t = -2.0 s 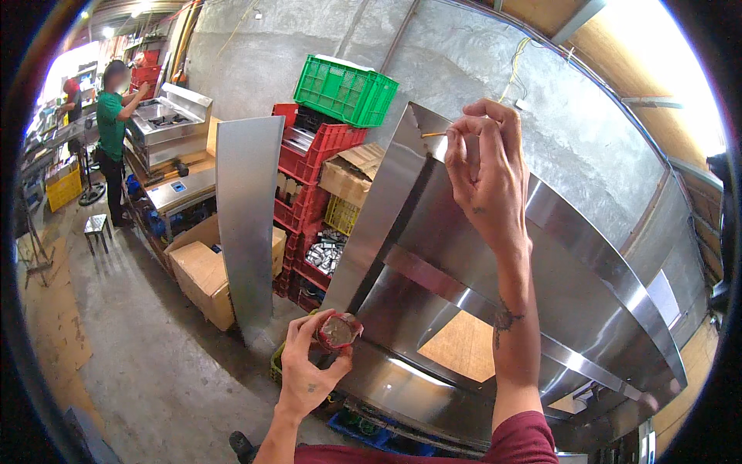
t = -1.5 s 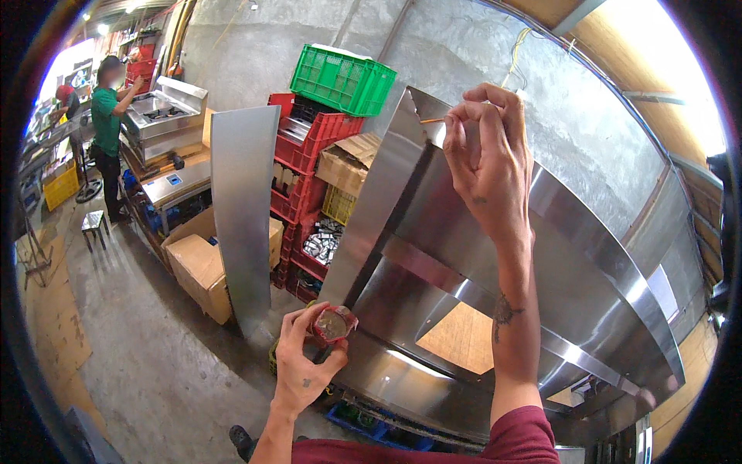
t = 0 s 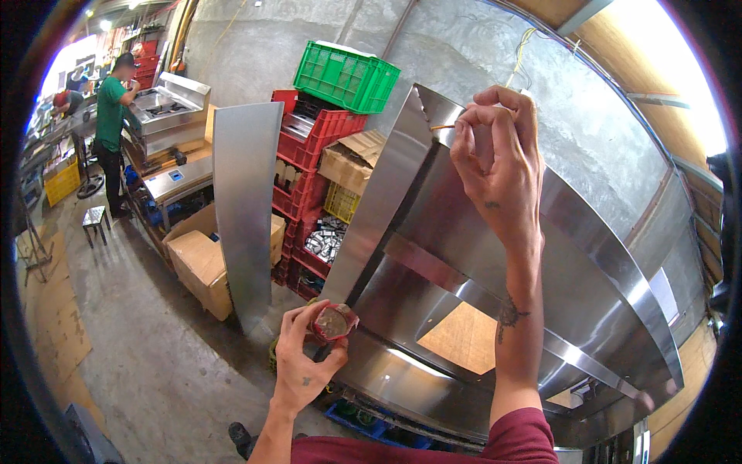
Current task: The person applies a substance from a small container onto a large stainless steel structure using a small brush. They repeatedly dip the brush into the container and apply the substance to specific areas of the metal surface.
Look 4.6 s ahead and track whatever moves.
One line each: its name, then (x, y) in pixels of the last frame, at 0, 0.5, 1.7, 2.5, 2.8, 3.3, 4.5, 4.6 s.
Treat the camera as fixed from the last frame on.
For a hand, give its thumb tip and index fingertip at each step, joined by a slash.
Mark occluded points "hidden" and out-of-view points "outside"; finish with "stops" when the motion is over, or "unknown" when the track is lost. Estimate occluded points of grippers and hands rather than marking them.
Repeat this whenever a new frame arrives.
small red-rimmed container: (333, 322) (334, 324) (328, 327) (312, 321) (299, 327) (288, 315) (281, 317) (280, 317)
thin orange brush: (443, 126) (446, 128) (455, 124) (330, 315) (308, 315) (418, 205) (435, 171) (440, 169)
left hand: (343, 345)/(326, 303) (342, 345)/(326, 303) (340, 347)/(321, 306) (317, 345)/(310, 295) (303, 349)/(299, 299) (291, 335)/(285, 291) (286, 340)/(278, 296) (286, 338)/(278, 295)
right hand: (460, 126)/(469, 121) (458, 130)/(466, 120) (472, 133)/(482, 118) (342, 332)/(341, 314) (322, 333)/(319, 316) (432, 227)/(437, 217) (444, 191)/(452, 185) (454, 188)/(462, 181)

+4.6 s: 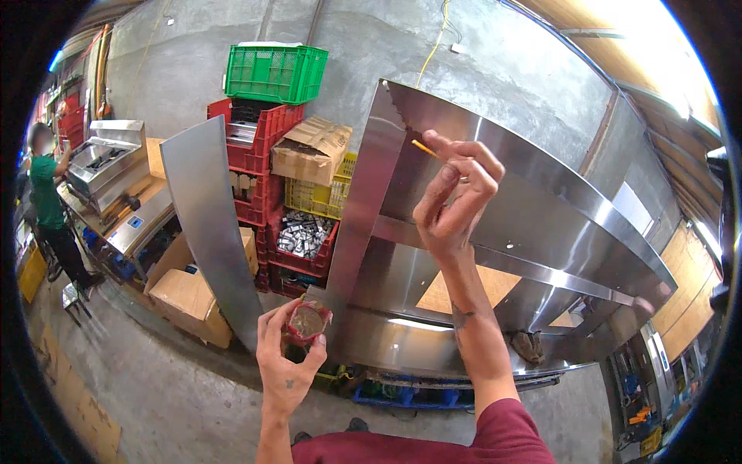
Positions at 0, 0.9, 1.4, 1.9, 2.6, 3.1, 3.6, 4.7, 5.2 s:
small red-rimmed container: (306, 321) (311, 315) (317, 315) (338, 312) (336, 307) (337, 306) (338, 304) (340, 304) (333, 307)
thin orange brush: (424, 148) (423, 126) (419, 126) (417, 126) (418, 126) (419, 126) (416, 126) (416, 159) (408, 132)
left hand: (319, 339)/(297, 302) (321, 332)/(299, 297) (325, 331)/(305, 297) (352, 328)/(327, 294) (350, 323)/(325, 291) (349, 321)/(325, 288) (349, 320)/(328, 288) (352, 321)/(329, 287) (346, 321)/(323, 290)
right hand: (439, 162)/(448, 156) (438, 134)/(443, 130) (434, 134)/(440, 128) (431, 136)/(436, 130) (432, 136)/(438, 128) (432, 136)/(437, 131) (431, 136)/(437, 129) (434, 168)/(431, 165) (431, 146)/(414, 142)

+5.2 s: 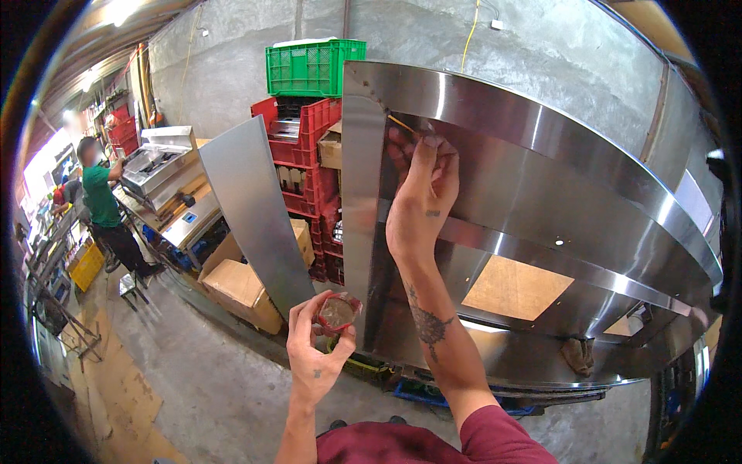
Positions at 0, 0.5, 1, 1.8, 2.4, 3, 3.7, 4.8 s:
small red-rimmed container: (336, 313) (339, 311) (312, 304) (319, 297) (318, 298) (316, 305) (319, 306) (310, 336)
thin orange brush: (401, 124) (402, 120) (356, 232) (327, 286) (411, 141) (391, 119) (389, 120) (363, 297)
left hand: (349, 329)/(328, 295) (353, 326)/(330, 295) (329, 320)/(299, 284) (332, 315)/(303, 278) (336, 314)/(304, 282) (338, 320)/(301, 288) (340, 320)/(304, 288) (330, 347)/(291, 318)
right hand: (429, 137)/(413, 135) (430, 130)/(414, 126) (381, 234)/(382, 224) (341, 290)/(342, 276) (431, 151)/(422, 147) (413, 126)/(398, 129) (407, 127)/(398, 130) (388, 298)/(383, 293)

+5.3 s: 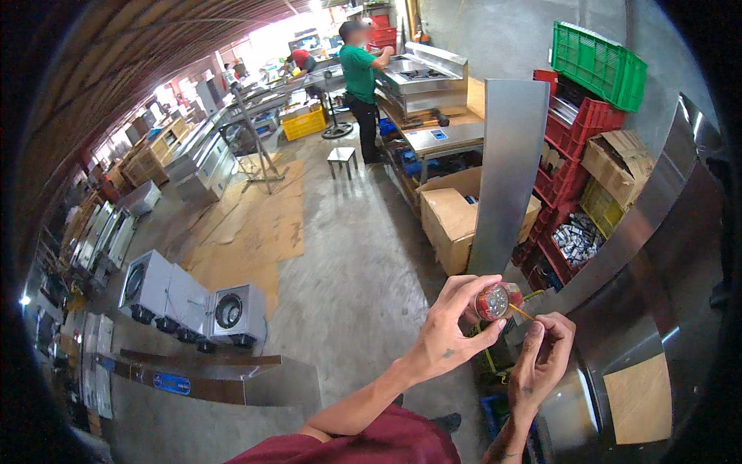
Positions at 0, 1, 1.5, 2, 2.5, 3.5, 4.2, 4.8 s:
small red-rimmed container: (494, 302) (457, 344) (472, 358) (467, 352) (462, 348) stops
thin orange brush: (521, 312) (463, 347) (525, 388) (533, 349) (531, 346) (523, 345) stops
left hand: (497, 323)/(495, 276) (441, 360)/(470, 326) (463, 372)/(479, 342) (464, 362)/(470, 342) (462, 356)/(466, 340) stops
right hand: (535, 326)/(537, 320) (460, 358)/(469, 350) (530, 399)/(534, 399) (537, 358)/(543, 356) (532, 351)/(537, 353) stops

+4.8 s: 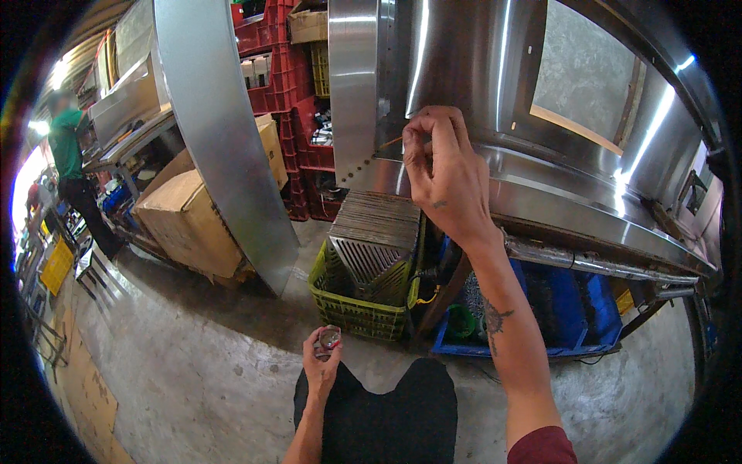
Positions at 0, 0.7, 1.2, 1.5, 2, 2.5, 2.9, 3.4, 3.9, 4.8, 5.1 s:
small red-rimmed container: (328, 340) (328, 340) (329, 340) (328, 339) (328, 339) (330, 340) (328, 332) (344, 305) (345, 307) (337, 337) (336, 336)
thin orange brush: (392, 142) (390, 150) (387, 150) (385, 151) (386, 151) (387, 149) (410, 151) (348, 298) (346, 297) (390, 154) (389, 154)
left hand: (338, 345)/(321, 329) (338, 346)/(320, 329) (340, 345)/(322, 328) (340, 345)/(322, 328) (341, 345)/(323, 327) (341, 345)/(324, 328) (341, 337)/(321, 319) (351, 324)/(331, 287) (354, 323)/(332, 287) (347, 344)/(330, 325) (347, 343)/(330, 325)
right hand: (405, 140)/(417, 132) (404, 151)/(417, 139) (403, 149)/(412, 138) (402, 150)/(411, 139) (403, 148)/(411, 139) (402, 148)/(411, 139) (423, 162)/(433, 152) (364, 308)/(359, 295) (368, 303)/(363, 289) (406, 159)/(414, 151) (404, 159)/(413, 151)

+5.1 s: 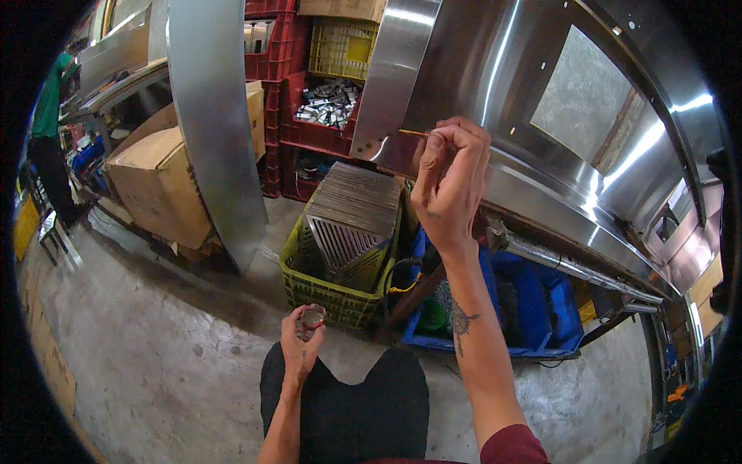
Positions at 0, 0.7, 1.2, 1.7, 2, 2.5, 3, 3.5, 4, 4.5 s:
small red-rimmed container: (311, 319) (310, 318) (309, 320) (308, 321) (307, 321) (312, 310) (332, 299) (336, 299) (336, 296) (317, 305)
thin orange brush: (414, 132) (413, 133) (415, 134) (413, 133) (413, 134) (418, 162) (343, 290) (347, 292) (370, 253) (402, 198)
left hand: (322, 327)/(306, 307) (320, 327)/(304, 307) (319, 328)/(303, 307) (319, 327)/(302, 308) (318, 329)/(302, 308) (321, 322)/(304, 299) (335, 316)/(320, 279) (341, 320)/(325, 281) (337, 318)/(323, 278) (327, 318)/(307, 294)
right hand: (428, 140)/(440, 134) (425, 142)/(437, 134) (427, 143)/(438, 133) (426, 142)/(438, 133) (425, 144)/(439, 133) (430, 176)/(441, 170) (355, 299)/(358, 286) (354, 298)/(356, 286) (351, 301)/(354, 289) (413, 216)/(425, 207)

